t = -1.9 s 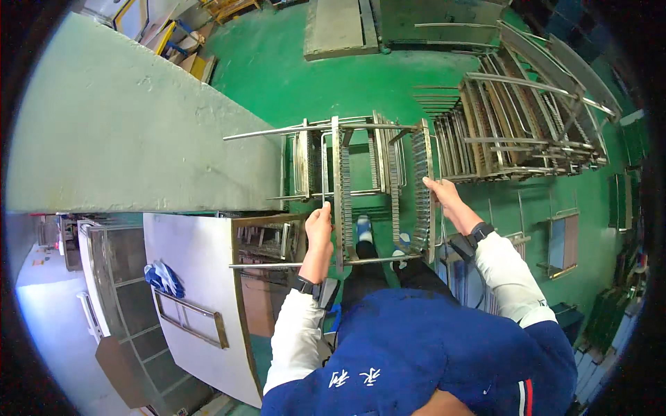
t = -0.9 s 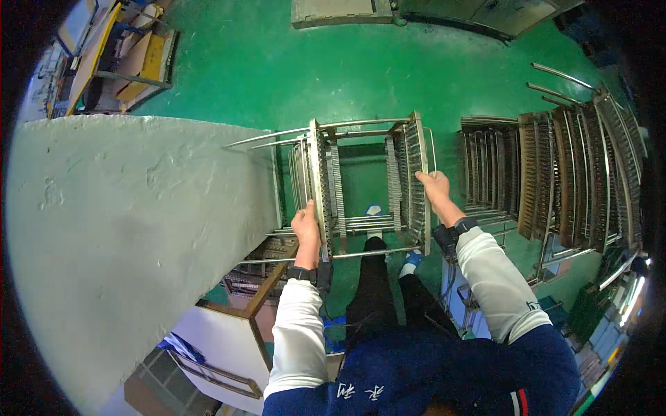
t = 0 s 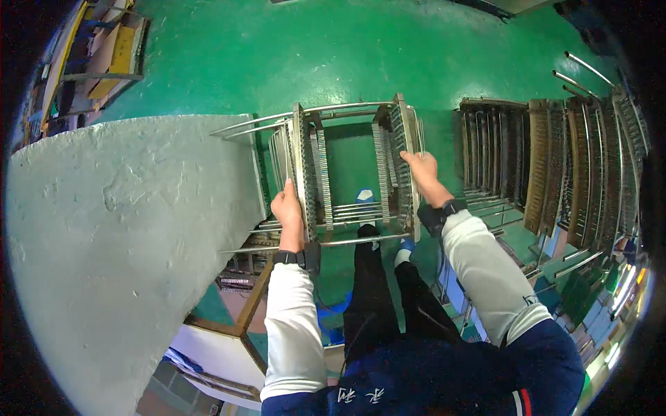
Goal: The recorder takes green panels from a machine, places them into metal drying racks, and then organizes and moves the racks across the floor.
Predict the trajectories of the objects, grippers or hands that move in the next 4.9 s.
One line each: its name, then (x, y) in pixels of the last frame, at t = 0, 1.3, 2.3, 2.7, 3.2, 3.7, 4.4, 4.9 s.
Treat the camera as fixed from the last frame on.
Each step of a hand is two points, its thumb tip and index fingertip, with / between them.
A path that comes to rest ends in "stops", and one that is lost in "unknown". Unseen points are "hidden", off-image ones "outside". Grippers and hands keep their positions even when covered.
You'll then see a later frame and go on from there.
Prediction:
slotted metal drying rack with wire handles: (352, 172) (363, 174) (382, 208) (375, 196) (374, 198) (406, 260) (461, 338) (425, 351)
left hand: (288, 180)/(293, 202) (291, 183)/(297, 204) (295, 207)/(297, 232) (289, 200)/(294, 222) (296, 194)/(302, 213) (313, 241)/(318, 260) (384, 292)/(379, 301) (363, 312)/(363, 320)
right hand: (404, 153)/(414, 161) (405, 158)/(418, 167) (424, 186)/(437, 198) (415, 176)/(428, 186) (410, 178)/(422, 188) (432, 218)/(443, 227) (473, 284)/(475, 288) (451, 295)/(457, 300)

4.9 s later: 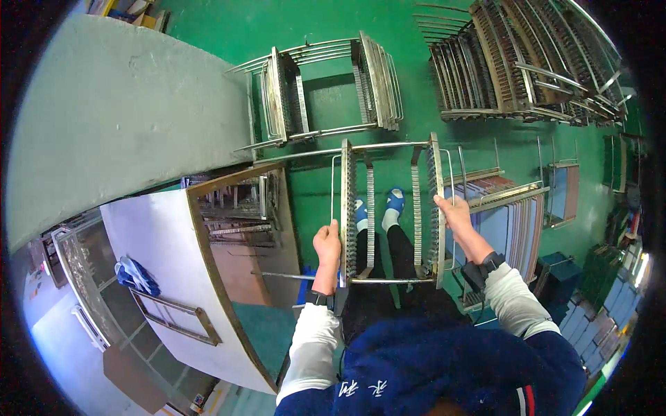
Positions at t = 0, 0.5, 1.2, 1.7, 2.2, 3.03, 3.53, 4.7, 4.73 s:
slotted metal drying rack with wire handles: (390, 213) (380, 209) (361, 198) (357, 188) stops
slotted metal drying rack without handles: (325, 90) (325, 90) (325, 90) (325, 90) (325, 90) (328, 89) (369, 113) (377, 195) (378, 195)
left hand: (334, 221)/(336, 236) (336, 224)/(337, 234) (316, 217)/(317, 226) (308, 217)/(309, 224) (301, 204)/(297, 205) (279, 92)/(276, 98) (317, 136)/(306, 140) (347, 226)/(341, 228) (348, 226)/(342, 228)
right hand: (437, 198)/(447, 208) (425, 197)/(435, 205) (409, 185)/(420, 192) (411, 176)/(424, 180) (414, 160)/(421, 159) (374, 76)/(381, 74) (432, 127)/(438, 125) (417, 203)/(424, 202) (416, 203)/(423, 202)

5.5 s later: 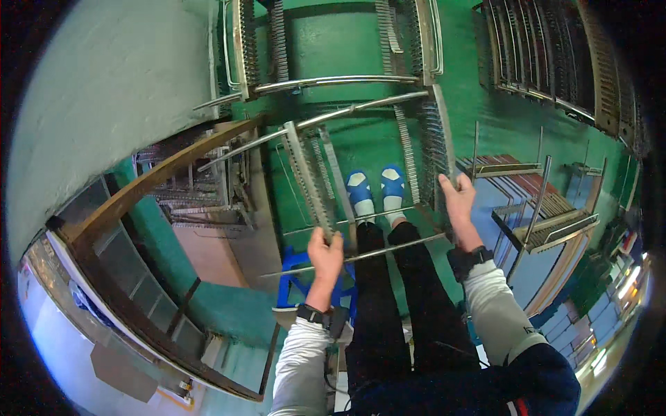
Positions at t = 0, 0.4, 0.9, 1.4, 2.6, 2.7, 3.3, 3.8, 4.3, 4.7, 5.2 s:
slotted metal drying rack with wire handles: (362, 170) (362, 170) (362, 170) (362, 170) (427, 195) (432, 193) (508, 147) (490, 22) outside outside outside
slotted metal drying rack without handles: (377, 177) (370, 166) (374, 169) (380, 170) (428, 186) (432, 184) (498, 144) (490, 47) outside (362, 4) (356, 10)
left hand: (339, 233)/(331, 239) (330, 216)/(320, 222) (320, 196)/(314, 201) (297, 175)/(294, 183) (380, 224)/(332, 197) (385, 223)/(336, 197) (438, 161)/(360, 122) (422, 29)/(335, 16) outside outside (296, 0)/(239, 1)
right hand: (444, 177)/(456, 191) (429, 170)/(443, 182) (429, 160)/(441, 168) (448, 141)/(444, 153) (517, 201)/(527, 194) (525, 198)/(534, 191) (588, 162)/(582, 165) (584, 72)/(584, 72) (513, 3)/(520, 11) outside/(456, 1) outside/(451, 4)

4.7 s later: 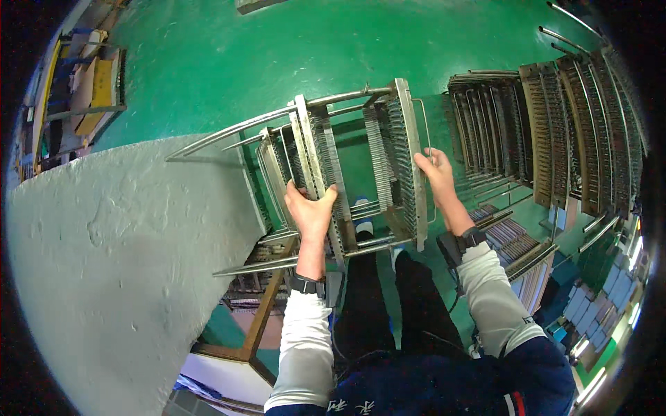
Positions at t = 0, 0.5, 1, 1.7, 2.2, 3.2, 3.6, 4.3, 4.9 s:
slotted metal drying rack with wire handles: (359, 172) (357, 176) (358, 176) (349, 182) (340, 177) (346, 180) (368, 188) (428, 248) (436, 266)
slotted metal drying rack without handles: (366, 170) (363, 174) (363, 175) (363, 176) (358, 170) (368, 171) (381, 186) (435, 239) (438, 258)
left hand: (332, 188)/(290, 184) (331, 192)/(290, 188) (295, 190)/(301, 189) (287, 196)/(298, 204) (266, 181)/(276, 192) (270, 185)/(278, 196) (334, 213)/(297, 203) (396, 262)/(355, 237) (408, 286)/(378, 263)
right hand: (417, 157)/(427, 150) (415, 153)/(424, 149) (400, 164)/(433, 141) (400, 158)/(426, 139) (393, 148)/(421, 128) (403, 152)/(430, 131) (425, 183)/(455, 151) (465, 255)/(490, 233) (454, 277)/(468, 258)

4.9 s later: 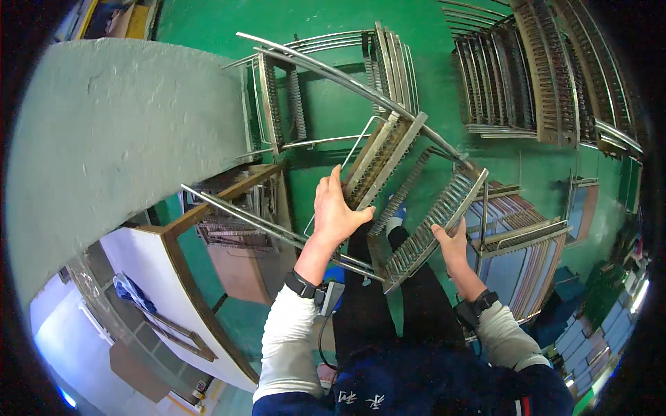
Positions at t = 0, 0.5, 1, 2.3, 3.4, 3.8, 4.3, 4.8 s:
slotted metal drying rack with wire handles: (411, 198) (403, 207) (411, 212) (343, 208) (338, 215) (335, 212) (329, 214) (336, 210)
slotted metal drying rack without handles: (419, 200) (413, 213) (422, 218) (358, 202) (349, 204) (342, 201) (337, 200) (335, 199)
left hand: (369, 209)/(336, 167) (376, 223)/(349, 184) (395, 240)/(363, 209) (303, 227)/(306, 231) (313, 246)/(318, 248) (312, 244)/(316, 245) (308, 252)/(310, 251) (333, 219)/(329, 223)
right hand: (436, 226)/(457, 213) (432, 233)/(446, 221) (439, 218)/(447, 209) (381, 195)/(399, 170) (365, 183)/(371, 157) (353, 177)/(357, 152) (352, 177)/(356, 150) (355, 186)/(355, 176)

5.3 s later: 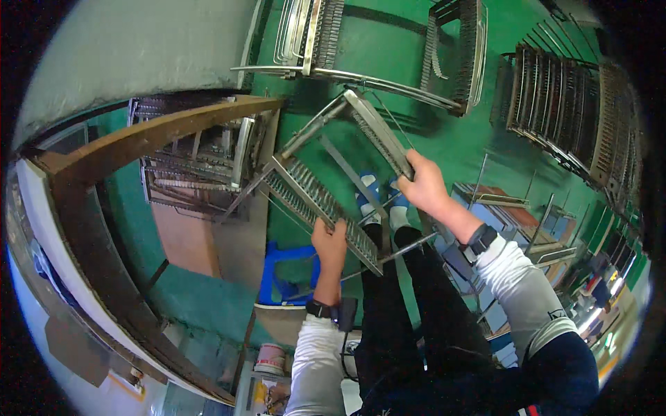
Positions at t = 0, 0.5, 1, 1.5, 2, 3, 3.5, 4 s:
slotted metal drying rack without handles: (356, 182) (453, 199) (522, 183) (543, 71) outside (415, 10) (400, 21) (403, 25)
left hand: (341, 220)/(336, 224) (414, 230)/(403, 229) (484, 200)/(476, 188) (495, 60)/(492, 51) outside outside (332, 14)/(308, 4) (336, 8)/outside
right hand: (404, 178)/(410, 166) (499, 198)/(506, 193) (564, 181)/(572, 180) (579, 104)/(581, 94) (552, 19)/(550, 17) (477, 34)/(482, 35) (463, 47)/(486, 51) (462, 54)/(470, 59)

